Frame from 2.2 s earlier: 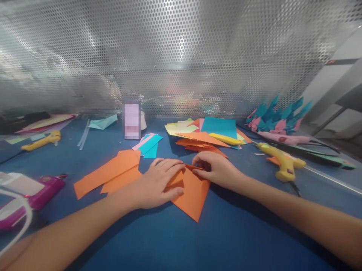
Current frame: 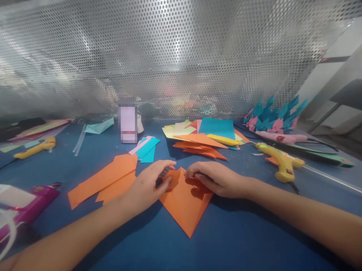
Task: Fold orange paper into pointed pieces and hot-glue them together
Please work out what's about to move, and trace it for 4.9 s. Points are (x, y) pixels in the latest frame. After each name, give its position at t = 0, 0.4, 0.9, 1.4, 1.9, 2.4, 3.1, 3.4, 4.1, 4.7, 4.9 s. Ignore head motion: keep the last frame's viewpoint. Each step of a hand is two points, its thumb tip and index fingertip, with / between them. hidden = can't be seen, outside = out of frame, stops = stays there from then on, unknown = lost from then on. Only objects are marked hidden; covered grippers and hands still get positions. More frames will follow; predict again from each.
orange folded paper sheet: (186, 199) (186, 198) (191, 206) (188, 206) stops
left hand: (168, 177)/(176, 166) (167, 176)/(170, 164) (171, 177)/(170, 167) (169, 175)/(170, 166) (169, 179)/(173, 184) (168, 177)/(173, 177) (167, 181)/(172, 186) (167, 184)/(172, 188) (166, 184)/(170, 190) stops
right hand: (198, 176)/(190, 179) (196, 180)/(190, 176) (198, 174)/(193, 176) (193, 182)/(190, 183) (194, 185)/(185, 175) stops

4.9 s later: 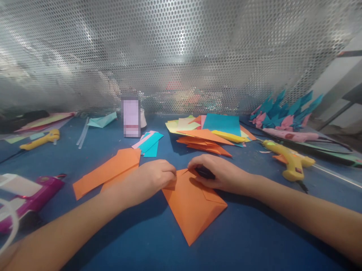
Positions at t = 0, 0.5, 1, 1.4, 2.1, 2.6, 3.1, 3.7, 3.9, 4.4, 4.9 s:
orange folded paper sheet: (191, 201) (191, 201) (191, 201) (192, 202) (192, 202) (193, 202) (191, 202) (193, 202) (194, 202) (199, 205) (199, 206)
left hand: (171, 178)/(173, 186) (171, 177)/(174, 184) (172, 179)/(176, 186) (136, 138)/(141, 124) (156, 152)/(168, 151) (169, 171)/(182, 173) (159, 176)/(165, 185) (175, 175)/(168, 177) (178, 177)/(175, 179) (187, 192)/(185, 190) (186, 185)/(185, 189)
right hand: (197, 178)/(191, 171) (198, 178)/(190, 171) (198, 177)/(188, 170) (197, 177)/(181, 172) (197, 178)/(181, 172) (196, 177)/(183, 172) (196, 178)/(183, 173) (197, 176)/(186, 173) (197, 177)/(186, 167) (197, 177)/(189, 170) (198, 176)/(194, 171)

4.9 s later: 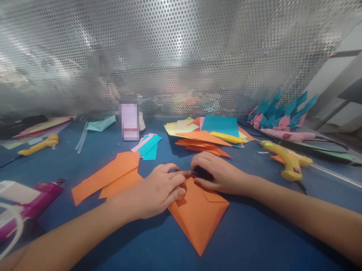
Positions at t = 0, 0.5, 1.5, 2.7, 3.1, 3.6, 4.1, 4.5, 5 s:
orange folded paper sheet: (198, 209) (198, 209) (191, 181) (186, 185) (185, 187) stops
left hand: (184, 188)/(183, 192) (190, 216)/(184, 189) (179, 177)/(173, 170) (166, 183)/(174, 189) (184, 222)/(182, 187) (178, 190)/(180, 186) (179, 197)/(181, 183) (182, 204)/(183, 177) (169, 186)/(182, 183)
right hand: (197, 179)/(193, 173) (196, 178)/(189, 173) (201, 156)/(191, 151) (202, 177)/(187, 181) (201, 188)/(189, 181) (196, 171)/(190, 155) (195, 172)/(184, 169) (197, 174)/(184, 168) (198, 179)/(189, 175)

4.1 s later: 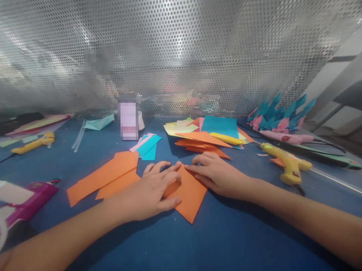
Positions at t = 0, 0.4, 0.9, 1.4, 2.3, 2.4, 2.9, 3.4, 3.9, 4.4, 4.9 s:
orange folded paper sheet: (187, 192) (186, 191) (185, 191) (185, 189) (180, 175) stops
left hand: (179, 200)/(181, 185) (182, 207)/(182, 179) (168, 187)/(182, 185) (184, 217)/(181, 193) (167, 179)/(166, 182) (167, 178)/(167, 182) (166, 179)/(168, 181) (160, 184)/(169, 183) (158, 182)/(168, 187) (167, 180)/(170, 186) (168, 183)/(179, 186)
right hand: (195, 173)/(184, 170) (197, 175)/(184, 169) (198, 181)/(189, 177) (199, 205)/(191, 189) (195, 177)/(188, 166) (195, 176)/(188, 169) (197, 176)/(186, 173) (199, 176)/(186, 174) (201, 177)/(186, 174) (206, 175)/(187, 174) (207, 175)/(190, 178)

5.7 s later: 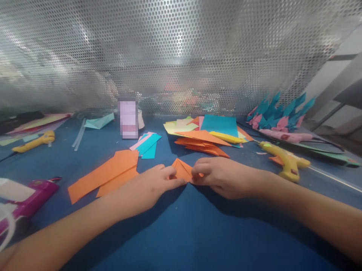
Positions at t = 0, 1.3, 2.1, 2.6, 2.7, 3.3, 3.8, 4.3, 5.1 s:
left hand: (162, 183)/(187, 186) (176, 176)/(173, 177) (179, 180)/(170, 178) (170, 173)/(171, 170) (170, 172)/(171, 164) (171, 169)/(172, 175) (170, 169)/(170, 175) (171, 171)/(169, 180) (170, 178)/(173, 186)
right hand: (204, 180)/(196, 188) (193, 172)/(182, 159) (191, 173)/(181, 160) (192, 170)/(182, 163) (192, 169)/(184, 165) (191, 170)/(193, 175) (191, 168)/(194, 173) (192, 173)/(186, 173) (190, 178)/(188, 179)

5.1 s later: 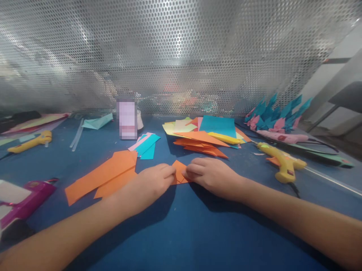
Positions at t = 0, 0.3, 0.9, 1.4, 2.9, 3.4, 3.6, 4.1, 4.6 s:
orange folded paper sheet: (179, 173) (179, 172) (180, 172) (180, 172) (192, 162) hidden hidden hidden hidden
left hand: (169, 179)/(172, 186) (169, 185)/(178, 186) (165, 185)/(182, 184) (165, 188)/(182, 185) (214, 148)/(220, 146) (212, 145)/(227, 145) (209, 147)/(229, 131) (193, 155)/(199, 154) (191, 156)/(202, 149)
right hand: (189, 178)/(187, 179) (190, 179)/(185, 179) (196, 177)/(190, 179) (191, 181)/(187, 181) (206, 171)/(197, 167) (216, 157)/(208, 157) (214, 158)/(209, 160) (202, 159)/(196, 156) (205, 155)/(201, 151)

